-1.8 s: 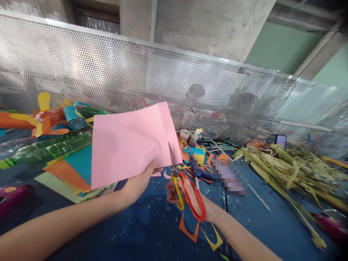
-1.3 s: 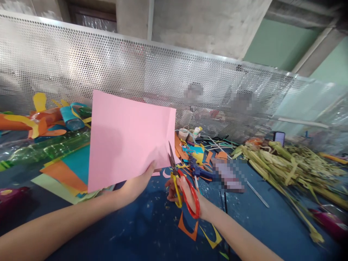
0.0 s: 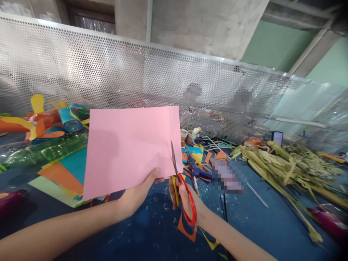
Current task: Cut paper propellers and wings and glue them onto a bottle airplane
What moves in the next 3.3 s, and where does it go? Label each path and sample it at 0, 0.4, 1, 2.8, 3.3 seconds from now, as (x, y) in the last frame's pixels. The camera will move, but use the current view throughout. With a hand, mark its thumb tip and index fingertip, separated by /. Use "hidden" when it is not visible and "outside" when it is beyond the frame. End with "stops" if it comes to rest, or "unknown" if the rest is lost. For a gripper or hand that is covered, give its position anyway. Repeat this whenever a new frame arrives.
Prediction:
pink paper sheet: (132, 149) (132, 149) (131, 150) (156, 155) (142, 158)
red and yellow scissors: (179, 180) (179, 179) (178, 178) hidden (204, 161)

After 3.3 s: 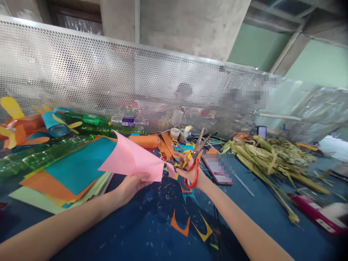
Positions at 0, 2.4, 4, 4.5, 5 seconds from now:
pink paper sheet: (133, 159) (138, 149) (137, 159) (138, 160) (140, 161)
red and yellow scissors: (194, 157) (180, 167) (175, 177) stops
left hand: (151, 175)/(150, 173) (147, 167)/(148, 166) (150, 182)/(145, 175) (150, 185)/(146, 179) unknown
right hand: (176, 170)/(183, 163) (177, 161)/(176, 179) (171, 171)/(168, 186) (173, 172)/(172, 196) (173, 172)/(169, 196)

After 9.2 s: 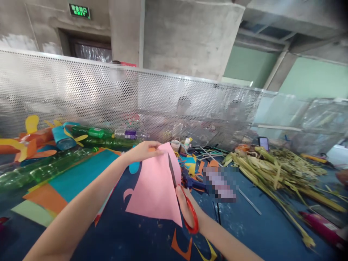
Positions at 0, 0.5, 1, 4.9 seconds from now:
pink paper sheet: (154, 187) (147, 178) (143, 175) (134, 186)
red and yellow scissors: (179, 192) (174, 185) (170, 177) (167, 178)
left hand: (164, 151)/(164, 151) (155, 144)/(159, 140) (151, 141)/(154, 139) (148, 156)/(157, 140)

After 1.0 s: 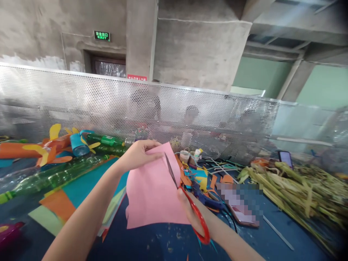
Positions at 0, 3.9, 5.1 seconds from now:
pink paper sheet: (155, 191) (144, 202) (146, 208)
left hand: (163, 154)/(166, 151) (160, 170)/(169, 153) (163, 176)/(172, 156)

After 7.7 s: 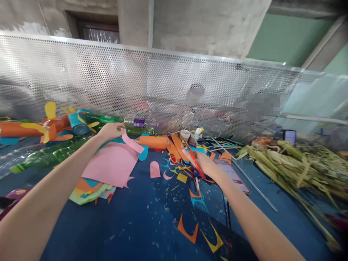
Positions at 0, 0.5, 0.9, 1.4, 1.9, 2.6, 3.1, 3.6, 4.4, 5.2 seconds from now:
red and yellow scissors: (190, 157) (175, 165) stops
long pink paper strip: (146, 150) (155, 166) (166, 205) (174, 197) (172, 203) (174, 227) (178, 227) (184, 228) stops
beige pen: hidden hidden hidden hidden hidden hidden (206, 165) (207, 157) (180, 173) (178, 174)
right hand: (184, 152)/(189, 162) (174, 164)/(181, 165) (174, 163)/(173, 165) (169, 184)/(172, 183) (170, 188)/(173, 191) (210, 165)/(209, 166) (209, 165)/(209, 167) (215, 156)/(215, 156) (192, 163)/(192, 170) (189, 167)/(189, 171)

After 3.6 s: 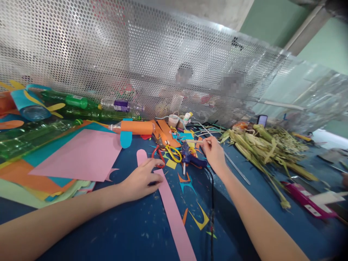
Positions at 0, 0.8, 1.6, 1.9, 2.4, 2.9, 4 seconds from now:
beige pen: (196, 142) (170, 161) (168, 163) (167, 161) (170, 171) (172, 170) (181, 177)
left hand: (159, 181)/(162, 184) (159, 170)/(160, 166) (158, 170)/(160, 168) (157, 169)/(160, 166) (161, 175)/(161, 173) (163, 175)/(164, 175) (164, 184)/(166, 186)
right hand: (205, 141)/(204, 141) (182, 150)/(182, 157) (179, 154)/(179, 158) (180, 153)/(180, 158) (167, 168)/(171, 170) (169, 167)/(174, 171) (163, 177)/(167, 178)

